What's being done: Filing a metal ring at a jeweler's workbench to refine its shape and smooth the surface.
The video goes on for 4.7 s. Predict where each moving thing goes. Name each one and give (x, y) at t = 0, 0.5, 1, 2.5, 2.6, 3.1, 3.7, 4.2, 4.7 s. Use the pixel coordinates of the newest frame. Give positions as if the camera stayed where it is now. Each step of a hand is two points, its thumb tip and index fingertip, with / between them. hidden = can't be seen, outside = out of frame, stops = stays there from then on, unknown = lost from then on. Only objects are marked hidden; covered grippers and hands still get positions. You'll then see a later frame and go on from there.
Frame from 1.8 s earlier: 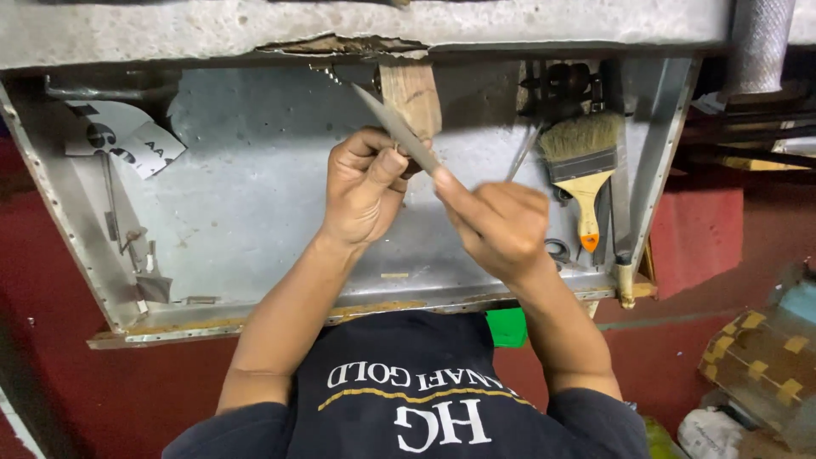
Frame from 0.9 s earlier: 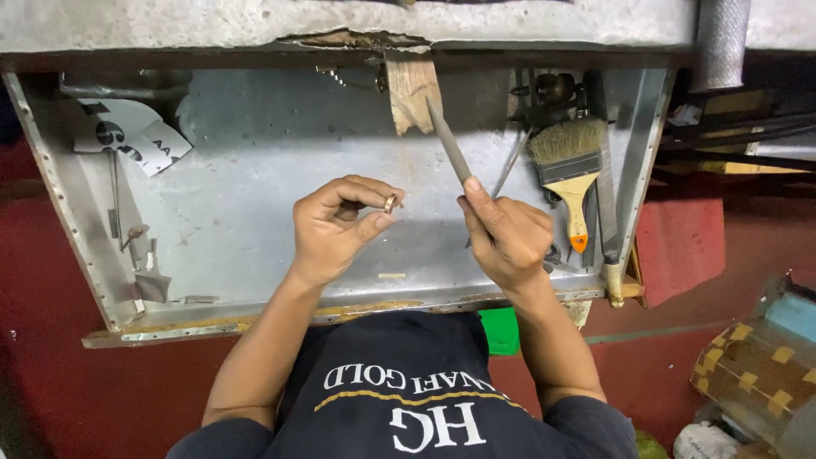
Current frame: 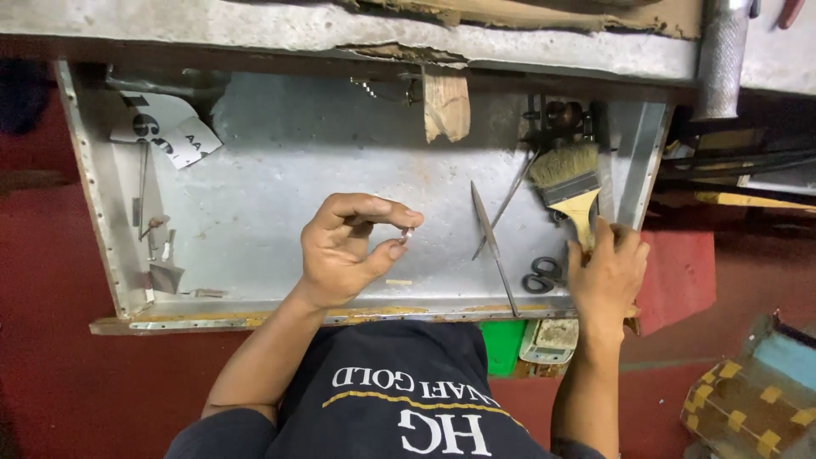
metal ring: (407, 233) (362, 219) (373, 224) (411, 241) (417, 248) (449, 271) (450, 272) (424, 259) (404, 218)
pointed metal hand file: (490, 237) (490, 237) (490, 237) (490, 237) (490, 237) (490, 237) (490, 237) (486, 226) (505, 230)
paintbrush with orange-tipped handle: (573, 200) (571, 193) (549, 232) (564, 209) stops
left hand: (404, 244)/(387, 206) (360, 224)/(359, 212) (368, 224)/(369, 218) (421, 249)/(408, 230) (421, 253)/(410, 237) (440, 266)/(435, 246) (437, 270)/(441, 267) (422, 263)/(424, 252) (395, 229)/(404, 225)
right hand: (576, 244)/(601, 222) (596, 245)/(600, 235) (521, 221)/(528, 215) (572, 198)/(559, 187) (578, 212)/(563, 196) (455, 275)/(456, 274) (456, 270)/(454, 265) (488, 243)/(505, 240) (509, 260)/(513, 254)

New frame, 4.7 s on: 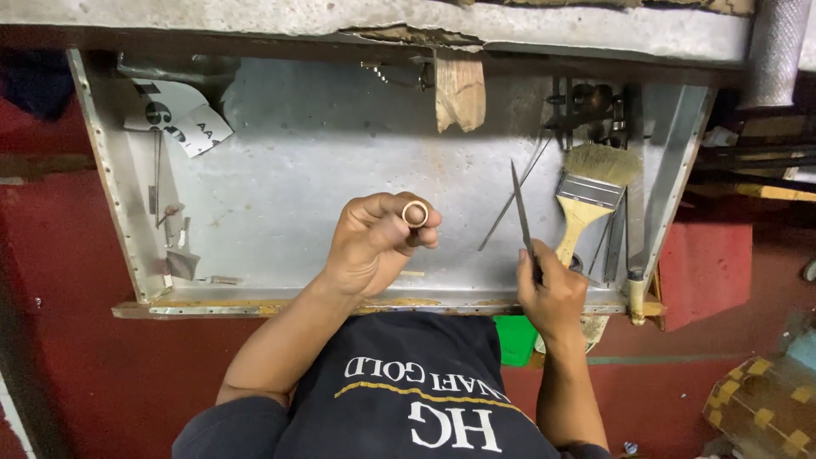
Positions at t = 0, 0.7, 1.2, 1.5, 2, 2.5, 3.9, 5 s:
metal ring: (416, 213) (441, 139) (444, 136) (444, 137) (452, 132) (453, 128) (444, 136) (453, 131)
pointed metal hand file: (524, 223) (459, 163) (463, 156) (462, 153) (438, 119) (434, 111) (473, 159) (436, 115)
left hand: (406, 224)/(416, 220) (433, 143)/(441, 140) (436, 138)/(443, 139) (434, 135)/(440, 140) (436, 135)/(440, 137) (439, 130)/(440, 137) (438, 134)/(441, 143) (438, 131)/(443, 136)
right hand: (528, 255)/(532, 249) (479, 219)/(475, 199) (484, 215)/(480, 192) (481, 209)/(474, 189) (466, 174)/(457, 155) (465, 170)/(457, 148) (502, 210)/(493, 193) (468, 173)/(461, 154)

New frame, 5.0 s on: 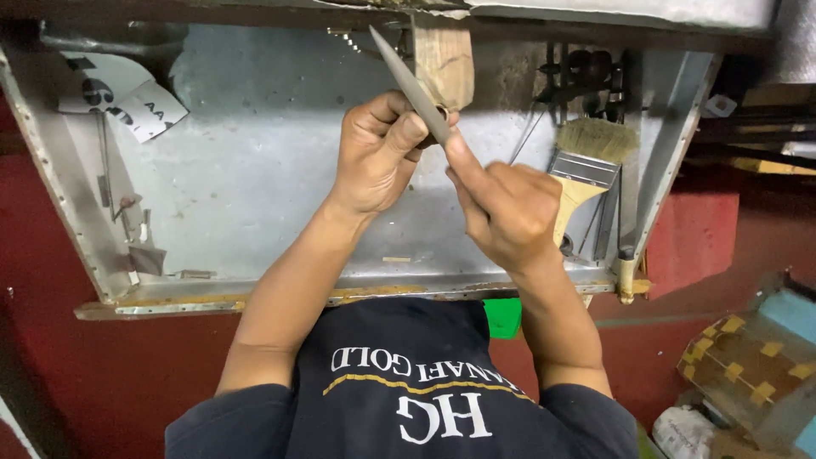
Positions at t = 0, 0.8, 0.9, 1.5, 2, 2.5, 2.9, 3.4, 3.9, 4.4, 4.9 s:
metal ring: (440, 115) (438, 115) (426, 122) (427, 125) (432, 122) (427, 125) (427, 125) (428, 124) (436, 116) (428, 124) (432, 125)
pointed metal hand file: (420, 98) (409, 88) (444, 129) (429, 107) (458, 143) (427, 104) (421, 92) (414, 86) (426, 103) (458, 147) (455, 140)
left hand: (423, 116)/(429, 121) (419, 116)/(425, 121) (415, 116)/(423, 123) (417, 118)/(419, 129) (432, 126)/(434, 127) (431, 124)/(429, 124) (433, 145)/(436, 129) (427, 120)/(429, 129) (428, 118)/(428, 127) (420, 124)/(423, 130) (422, 121)/(427, 131)
right hand: (458, 164)/(450, 143) (451, 154)/(444, 134) (477, 181)/(468, 166) (462, 166)/(454, 151) (479, 193)/(477, 177) (461, 164)/(456, 148) (460, 158)/(453, 133) (452, 152)/(446, 130) (460, 167)/(454, 148) (483, 202)/(479, 186) (476, 191)/(473, 174)

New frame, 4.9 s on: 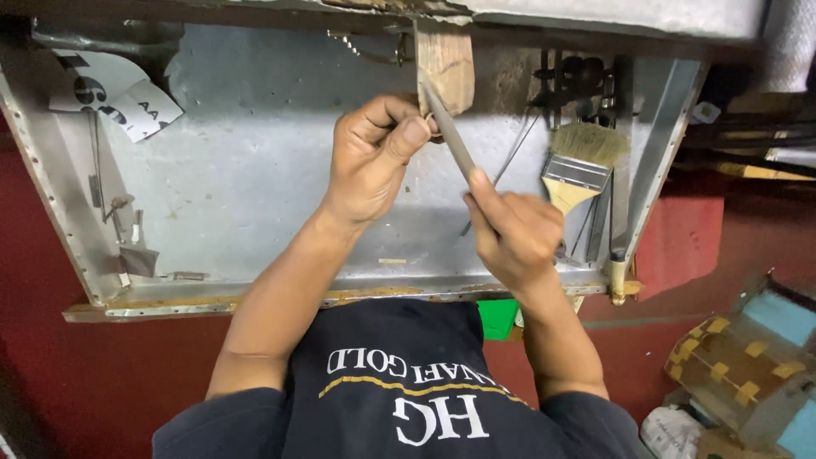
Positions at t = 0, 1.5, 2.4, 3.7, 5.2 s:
pointed metal hand file: (454, 140) (457, 148) (433, 112) (419, 88) (450, 138)
right hand: (474, 191)/(471, 174) (469, 199)/(472, 185) (454, 171)/(454, 152) (453, 157)/(446, 137) (474, 189)/(467, 176)

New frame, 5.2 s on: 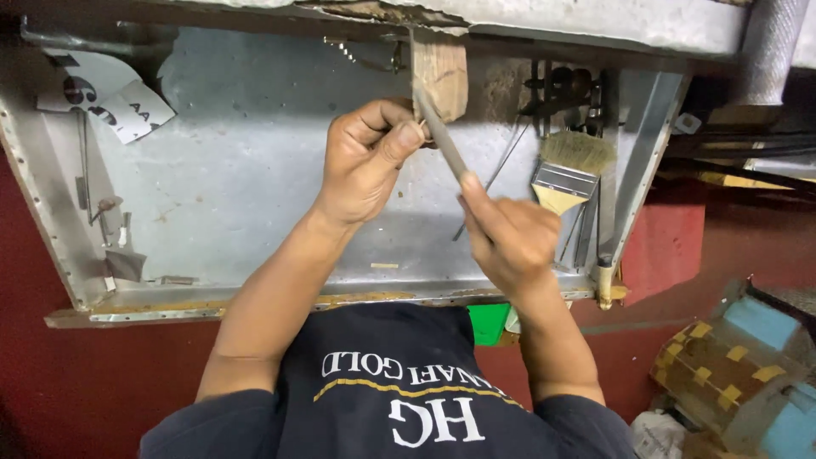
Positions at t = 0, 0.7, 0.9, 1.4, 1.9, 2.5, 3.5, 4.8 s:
pointed metal hand file: (445, 143) (444, 152) (429, 126) (416, 102) (437, 123) (447, 144) (426, 117) (458, 154)
right hand: (469, 193)/(462, 180) (471, 204)/(466, 187) (463, 183)/(454, 169) (453, 166)/(443, 148) (465, 181)/(459, 165) (472, 194)/(464, 178) (458, 180)/(452, 164) (490, 208)/(483, 196)

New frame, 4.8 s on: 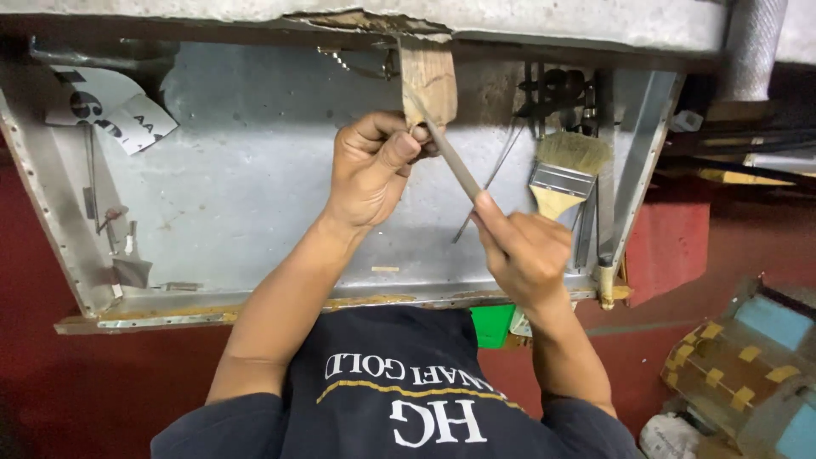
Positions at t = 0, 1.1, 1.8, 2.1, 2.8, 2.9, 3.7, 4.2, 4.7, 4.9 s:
metal ring: (420, 131) (428, 128) (409, 223) (406, 231) (424, 247) hidden hidden hidden (378, 246) hidden
pointed metal hand file: (451, 157) (404, 106) (473, 241) stops
paintbrush with orange-tipped handle: (560, 191) (560, 191) (560, 191) (562, 198) (495, 250) (515, 236) (458, 286) (497, 217) (462, 242) (498, 311)
left hand: (412, 137)/(415, 133) (421, 134)/(423, 133) (412, 231)/(375, 182) (407, 236)/(377, 200) (426, 257)/(424, 253) (409, 262)/(413, 261) (313, 192)/(350, 171) (373, 220)/(383, 186) (378, 249)/(388, 243) (382, 248)/(377, 250)
right hand: (484, 210)/(477, 197) (449, 168)/(439, 152) (504, 247)/(516, 236) (535, 245)/(559, 230) (439, 233)/(455, 218) (461, 217)/(477, 205) (404, 266)/(411, 244) (458, 196)/(471, 190) (449, 202)/(447, 189) (438, 286)/(445, 263)

